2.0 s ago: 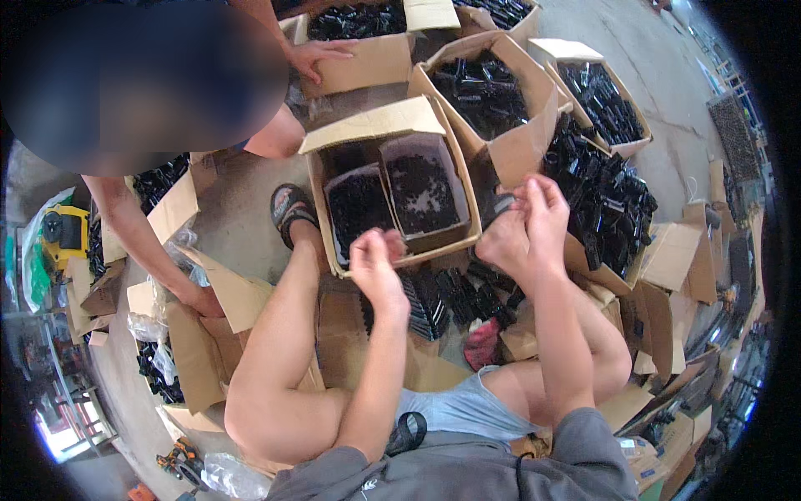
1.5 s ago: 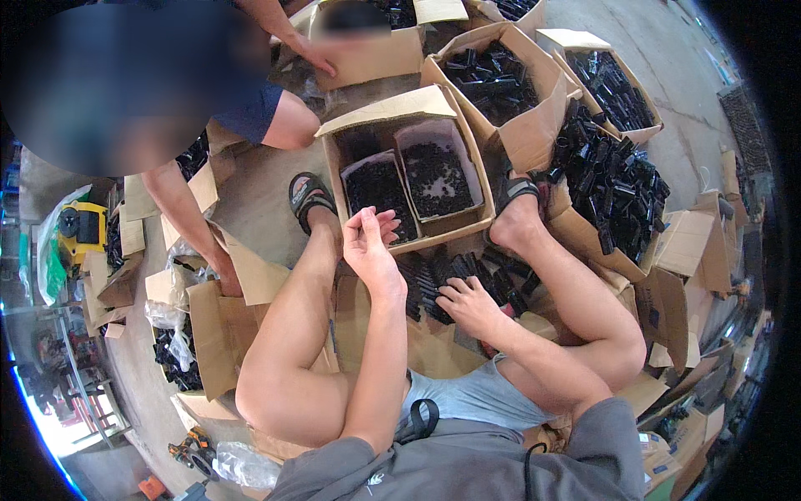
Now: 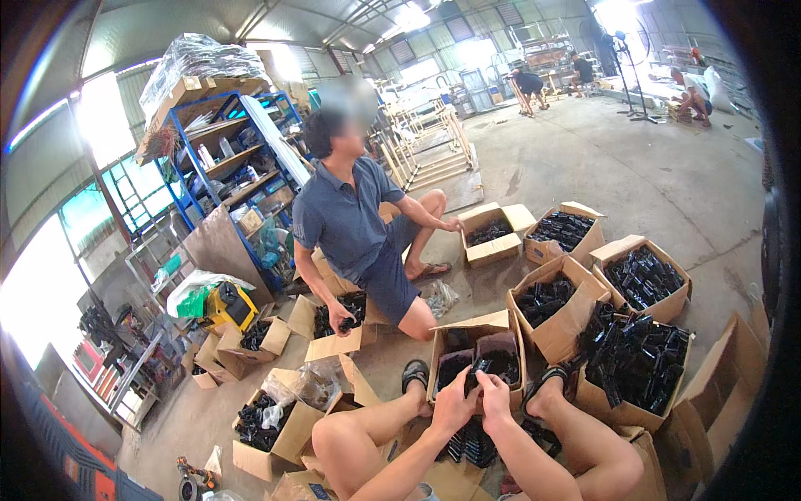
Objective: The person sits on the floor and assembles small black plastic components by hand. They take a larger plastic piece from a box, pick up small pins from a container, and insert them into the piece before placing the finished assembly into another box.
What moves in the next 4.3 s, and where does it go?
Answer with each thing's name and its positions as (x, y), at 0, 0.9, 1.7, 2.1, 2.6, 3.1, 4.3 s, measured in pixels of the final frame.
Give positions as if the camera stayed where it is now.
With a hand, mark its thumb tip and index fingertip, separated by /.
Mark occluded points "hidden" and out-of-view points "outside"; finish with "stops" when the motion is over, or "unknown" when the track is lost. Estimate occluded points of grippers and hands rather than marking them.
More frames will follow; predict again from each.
black T-shaped joint piece: (474, 377) (448, 379) (457, 383) (444, 383) (449, 399) (450, 404) (412, 398)
black joint half-shell: hidden (490, 370) (471, 372) hidden hidden hidden hidden
left hand: (479, 386)/(468, 366) (451, 376)/(457, 381) (463, 392)/(472, 388) (456, 394)/(461, 393) (463, 406)/(469, 406) (463, 415)/(469, 413) (416, 403)/(420, 403)
right hand: (480, 373)/(478, 377) (489, 376)/(497, 376) (472, 375)/(477, 371) (445, 394)/(445, 360) (452, 407)/(452, 384) (455, 414)/(455, 389) (464, 370)/(463, 364)

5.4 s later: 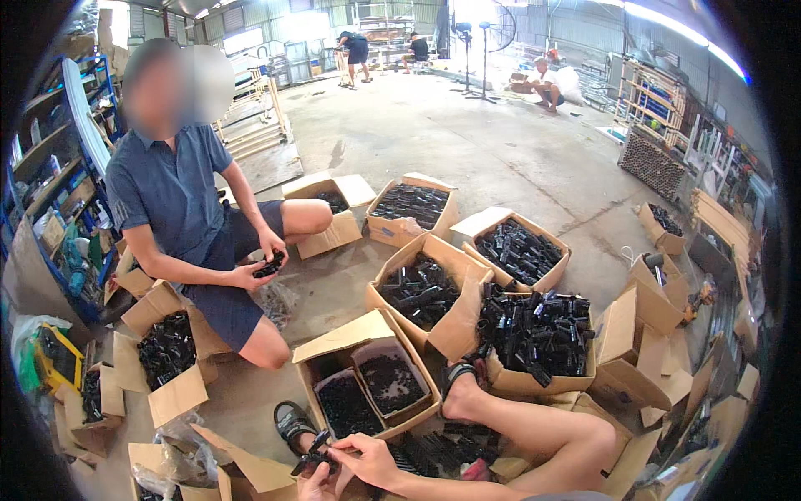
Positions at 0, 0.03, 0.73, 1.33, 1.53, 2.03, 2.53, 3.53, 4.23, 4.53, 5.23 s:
black T-shaped joint piece: (313, 453) (313, 453) (325, 456) (332, 455) (330, 454) (335, 456) (332, 459) (359, 470) (296, 462) (280, 460) (308, 459)
left hand: (326, 464)/(324, 453) (325, 465)/(323, 454) (339, 467)/(330, 456) (341, 469)/(335, 460) (341, 468)/(336, 460) (348, 469)/(339, 461) (346, 471)/(333, 464) (354, 477)/(357, 468) (289, 470)/(294, 459) (277, 465)/(288, 461) (306, 461)/(317, 450)
right hand: (334, 452)/(336, 445) (333, 452)/(335, 445) (338, 458)/(339, 452) (346, 456)/(348, 452) (344, 457)/(346, 452) (347, 459)/(348, 452) (340, 464)/(343, 459) (368, 474)/(364, 465) (531, 327)/(532, 336) (616, 405)/(615, 420) (635, 367)/(632, 374)

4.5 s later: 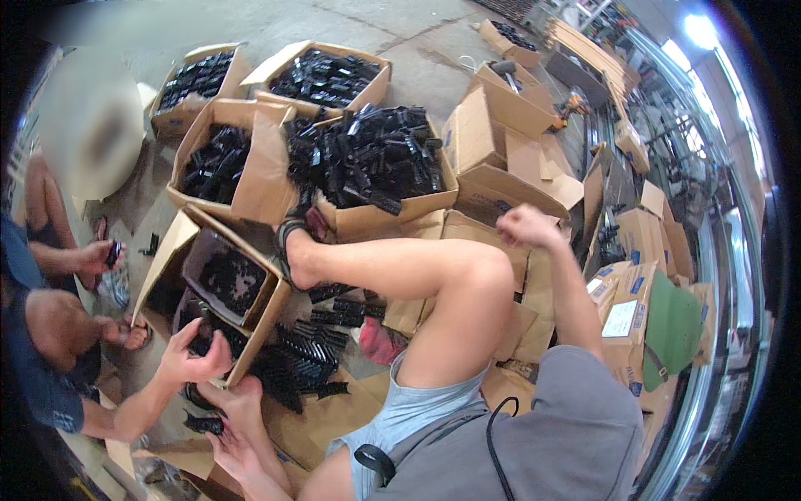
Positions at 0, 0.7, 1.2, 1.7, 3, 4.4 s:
black T-shaped joint piece: (204, 425) (210, 414) (226, 407) (225, 404) (216, 399) (219, 401)
left hand: (205, 432)/(211, 420) (209, 417)/(211, 398) (223, 416)/(223, 396) (223, 411)/(220, 398) (228, 415)/(223, 408) (231, 411)/(224, 409)
right hand: (499, 218)/(504, 235) (507, 173)/(506, 181) (245, 289)/(241, 287) (260, 295)/(257, 286) (229, 404)/(225, 398) (231, 401)/(227, 393)

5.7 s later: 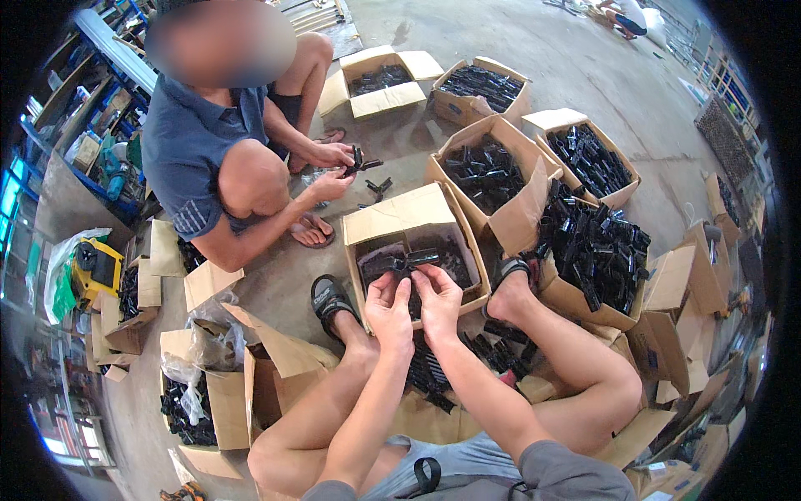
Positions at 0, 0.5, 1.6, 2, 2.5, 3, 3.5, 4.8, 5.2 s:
black T-shaped joint piece: (400, 264) (402, 289) (402, 302) (403, 304) (403, 306) (400, 308) (398, 312) (403, 324) (396, 338)
left hand: (405, 282)/(393, 272) (405, 305)/(393, 297) (406, 317)/(397, 311) stops
right hand: (415, 273)/(415, 266) (416, 294)/(414, 288) (417, 307)/(417, 301) (417, 308)/(417, 306) (416, 310)/(416, 306) (413, 312)/(416, 311) (412, 317)/(415, 316) (413, 324)/(419, 327) (419, 339)/(427, 340)

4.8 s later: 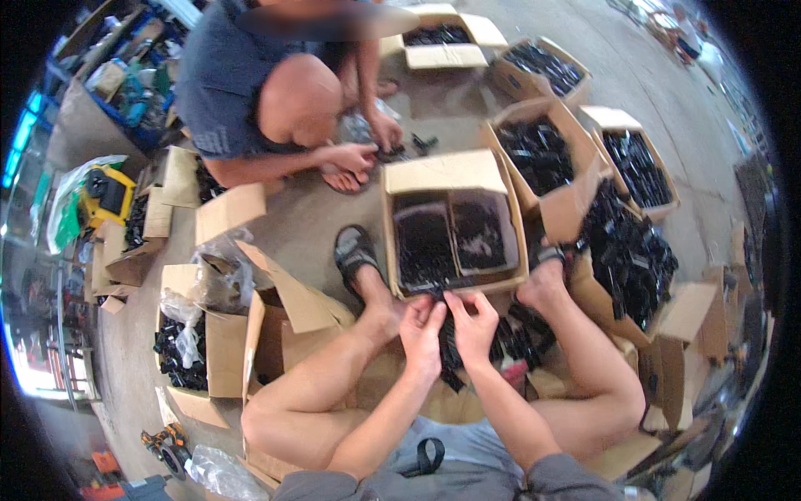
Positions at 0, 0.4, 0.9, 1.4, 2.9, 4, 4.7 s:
black T-shaped joint piece: (437, 292) (426, 306) (411, 361) (394, 387) (394, 387) hidden hidden
black angled joint piece: hidden hidden hidden (456, 375) (438, 277) (432, 365) (426, 373)
left hand: (441, 305)/(431, 297) (423, 322)/(415, 315) (403, 375)/(401, 363) (441, 385)/(444, 369) (437, 316)/(439, 286) (453, 359)/(436, 349) (405, 379)/(397, 362)
right hand: (448, 295)/(453, 299) (450, 312)/(458, 314) (458, 384)/(458, 360) (458, 366)/(463, 361) (450, 285)/(452, 267) (499, 323)/(495, 315) (467, 318)/(474, 331)

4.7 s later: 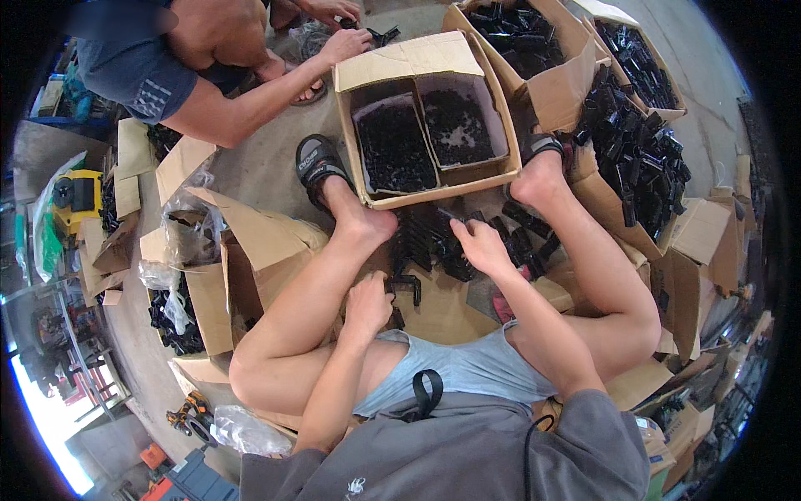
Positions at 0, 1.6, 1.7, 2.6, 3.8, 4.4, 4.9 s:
black tubular joint piece: (453, 220) (438, 224) (434, 238) (424, 214) (406, 219) (360, 226) (376, 233)
left hand: (394, 298)/(383, 279) (441, 261)/(444, 226) (441, 261)/(444, 226) (418, 227)/(413, 212) (414, 232)/(405, 211) (366, 236)/(358, 218) (363, 227)/(365, 209)
right hand: (453, 221)/(464, 235) (530, 251)/(535, 238) (532, 250)/(539, 237) (456, 229)/(453, 211) (427, 241)/(420, 214) (418, 173)/(422, 175) (403, 201)/(402, 191)

